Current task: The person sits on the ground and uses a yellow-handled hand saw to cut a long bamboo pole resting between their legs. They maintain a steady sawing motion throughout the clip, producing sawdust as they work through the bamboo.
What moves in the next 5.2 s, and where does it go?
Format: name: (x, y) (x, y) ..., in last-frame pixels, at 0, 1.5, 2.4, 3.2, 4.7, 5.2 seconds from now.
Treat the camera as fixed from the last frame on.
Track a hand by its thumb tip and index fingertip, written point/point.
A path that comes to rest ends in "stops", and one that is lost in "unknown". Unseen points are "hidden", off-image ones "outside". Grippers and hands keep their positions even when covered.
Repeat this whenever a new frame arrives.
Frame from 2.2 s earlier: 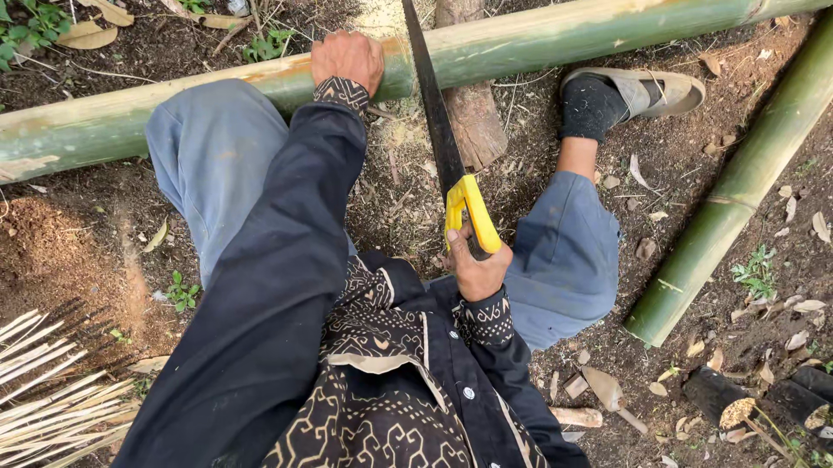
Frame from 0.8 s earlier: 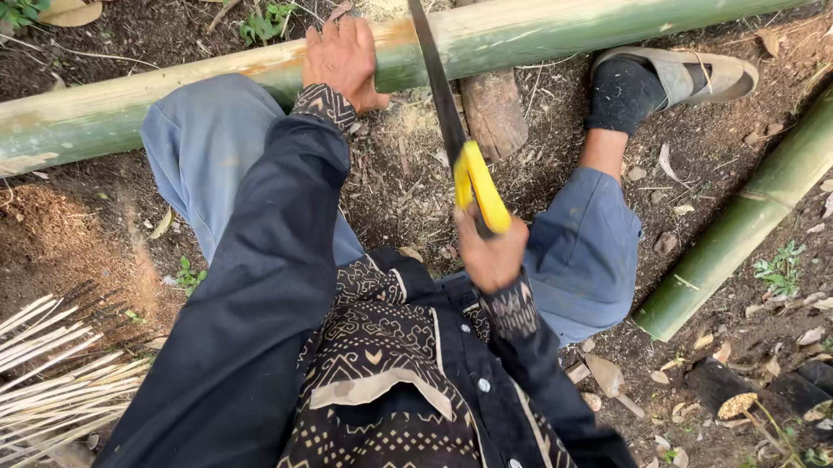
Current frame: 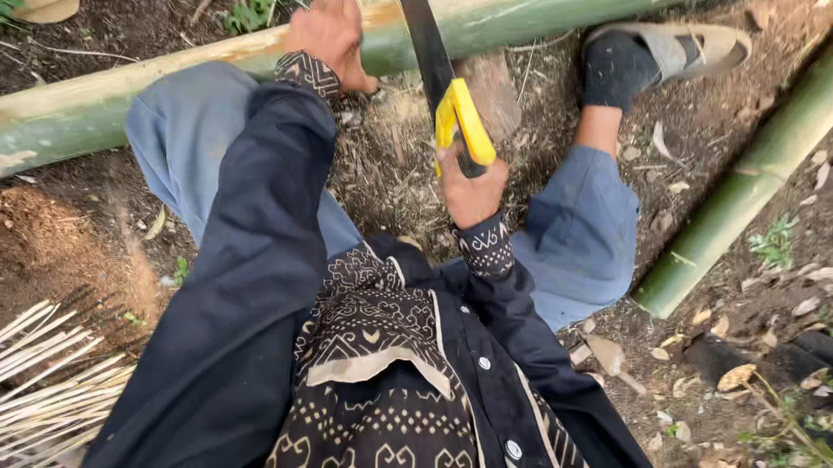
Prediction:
yellow-handled hand saw: (445, 88) (485, 154) (454, 141) (472, 161) (449, 96) (458, 145)
long green bamboo pole with a shaved strip: (384, 36) (412, 58) (398, 53) (400, 51) (398, 53) (396, 47)
left hand: (379, 91)/(349, 15) (397, 103)/(369, 20) (379, 99)/(352, 30) (378, 99)/(357, 28) (385, 99)/(362, 29) (379, 101)/(354, 26)
right hand: (448, 160)/(455, 164) (482, 225)/(488, 228) (459, 225)/(467, 229) (483, 244)/(488, 250) (454, 176)/(457, 179) (474, 228)/(477, 232)

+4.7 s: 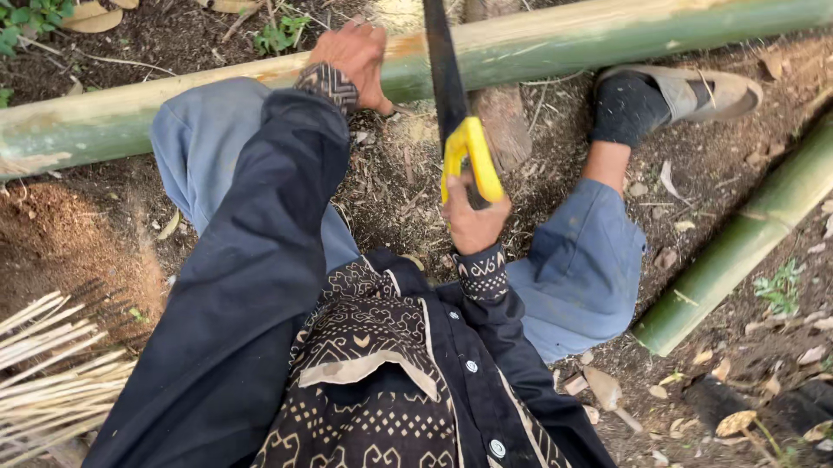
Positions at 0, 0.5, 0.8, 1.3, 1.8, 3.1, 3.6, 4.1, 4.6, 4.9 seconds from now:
yellow-handled hand saw: (453, 110) (458, 158) (449, 93) (452, 95) (458, 143) (458, 90) (453, 137) (465, 197) (464, 161) (456, 71)
left hand: (390, 110)/(372, 42) (385, 111)/(365, 38) (390, 110)/(368, 48) (391, 108)/(369, 51) (391, 108)/(369, 46) (394, 112)/(367, 40) (390, 106)/(371, 38) (396, 103)/(375, 51) (398, 101)/(378, 55) (388, 92)/(382, 48)
right hand: (453, 189)/(456, 191) (468, 240)/(472, 244) (450, 152)/(456, 156) (446, 173)/(452, 176) (463, 216)/(467, 221) (454, 159)/(459, 163) (463, 209)/(470, 216) (470, 284)/(472, 289) (458, 235)/(464, 235) (451, 125)/(456, 129)

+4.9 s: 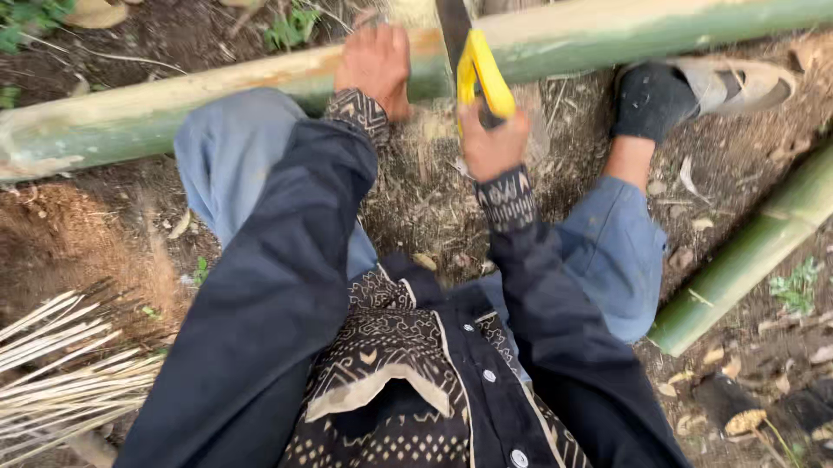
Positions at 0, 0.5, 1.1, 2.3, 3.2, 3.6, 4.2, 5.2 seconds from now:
yellow-handled hand saw: (469, 55) (475, 107) (471, 104) (475, 97) (473, 121) (476, 87) (468, 30) (487, 174)
long green bamboo pole with a shaved strip: (427, 62) (427, 48) (427, 52) (428, 55) (429, 52) (437, 60) (438, 65) (427, 42)
left hand: (397, 78)/(391, 31) (406, 97)/(388, 29) (415, 91)/(386, 34) (408, 104)/(390, 35) (403, 84)/(396, 39) (409, 94)/(393, 34) (407, 77)/(404, 32) (415, 90)/(389, 42)
right hand: (463, 112)/(469, 116) (475, 178)/(482, 175) (466, 176)/(473, 190) (469, 147)/(479, 145) (471, 183)/(484, 194) (472, 155)/(476, 156) (468, 85)/(472, 96) (490, 249)/(497, 243)

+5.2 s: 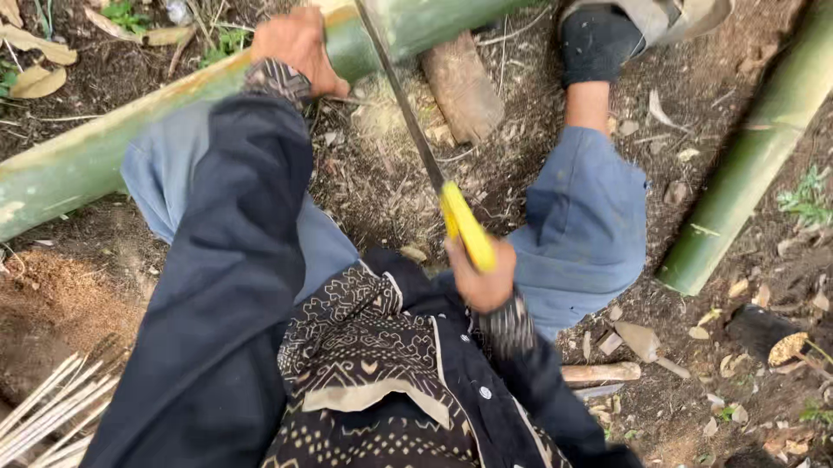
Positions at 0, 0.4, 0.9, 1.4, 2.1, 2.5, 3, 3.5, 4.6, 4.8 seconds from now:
yellow-handled hand saw: (427, 156) (383, 67) (397, 73) (462, 162) (451, 160) (423, 161) (419, 157) (416, 155) (420, 184) (419, 182)
long green bamboo pole with a shaved strip: (351, 39) (351, 43) (366, 38) (360, 16) (350, 36) (349, 40) (351, 41) (352, 40) (341, 45) (342, 63)
left hand: (352, 89)/(315, 47) (352, 82)/(318, 18) (356, 77)/(320, 14) (353, 72)/(320, 7) (338, 90)/(300, 9) (339, 88)/(303, 19) (349, 91)/(306, 26) (350, 86)/(310, 16) (344, 97)/(306, 26) (337, 104)/(290, 7)
right hand: (446, 230)/(452, 223) (394, 127)/(408, 134) (402, 157)/(413, 155) (471, 267)/(478, 266) (468, 263)/(475, 258) (454, 263)/(462, 265) (453, 264)/(461, 264) (449, 266)/(457, 266) (437, 264)/(447, 258) (438, 257)/(448, 245)

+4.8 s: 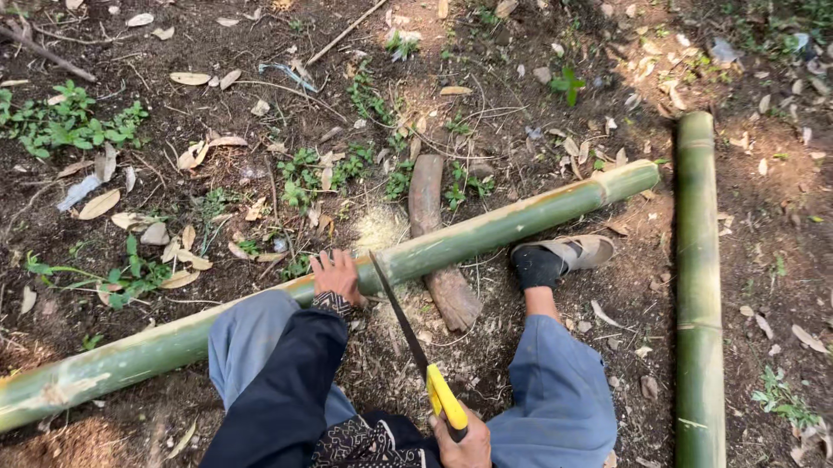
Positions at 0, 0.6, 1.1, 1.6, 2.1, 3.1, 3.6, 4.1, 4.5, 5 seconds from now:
yellow-handled hand saw: (416, 348) (424, 336) (416, 330) (413, 332) (410, 330) (411, 328) (415, 343) (397, 287) (394, 283) (383, 248)
long green bamboo pole with a shaved strip: (368, 273) (370, 258) (364, 256) (362, 254) (359, 252) (359, 250) (366, 271) (377, 265) stops
left hand: (362, 298)/(343, 244) (358, 286)/(339, 242) (352, 285)/(337, 241) (343, 281)/(336, 237) (347, 283)/(333, 237) (350, 280)/(333, 235) (358, 284)/(341, 254) (368, 288)/(353, 255) stops
right hand: (433, 416)/(442, 405) (445, 396)/(452, 379) (432, 391)/(446, 367) (427, 394)/(437, 379) (424, 394)/(435, 378) (424, 391)/(436, 372) (434, 420)/(444, 410) (412, 327)/(417, 320) (404, 327)/(409, 328) (395, 279)/(399, 284)

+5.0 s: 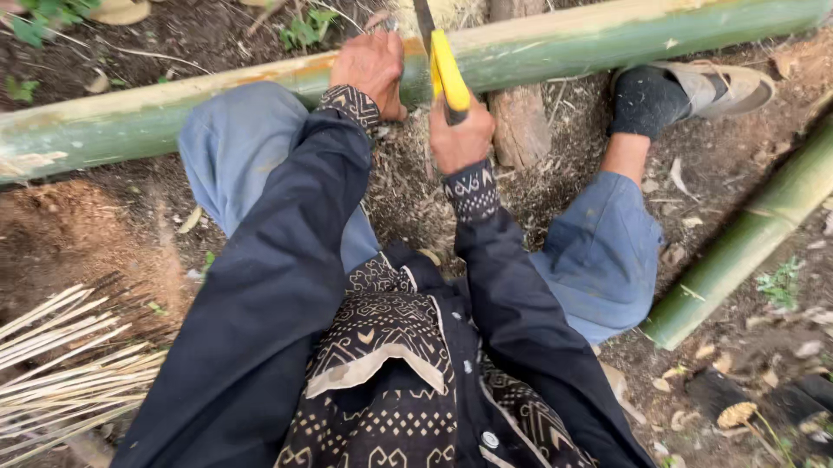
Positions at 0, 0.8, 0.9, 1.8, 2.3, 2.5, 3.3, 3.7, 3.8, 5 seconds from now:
yellow-handled hand saw: (436, 52) (453, 142) (457, 178) (453, 76) (447, 107) (464, 84) (468, 86) (488, 98) (492, 102) (472, 152)
long green bamboo pole with a shaved strip: (419, 69) (420, 66) (416, 75) (425, 71) (421, 71) (428, 57) (441, 70) (457, 75) (466, 61) (429, 64)
left hand: (400, 105)/(388, 49) (399, 107)/(386, 44) (398, 109)/(384, 53) (404, 108)/(393, 47) (401, 113)/(392, 55) (405, 90)/(397, 50) (423, 102)/(414, 53) (441, 108)/(431, 48) (435, 94)/(443, 31) (413, 101)/(397, 42)
right hand: (444, 111)/(448, 118) (460, 219)/(467, 213) (466, 243)/(476, 229) (450, 125)/(452, 135) (458, 173)/(462, 177) (460, 152)/(460, 160) (469, 131)/(485, 117) (480, 146)/(496, 133) (470, 152)/(484, 142) (473, 228)/(481, 219)

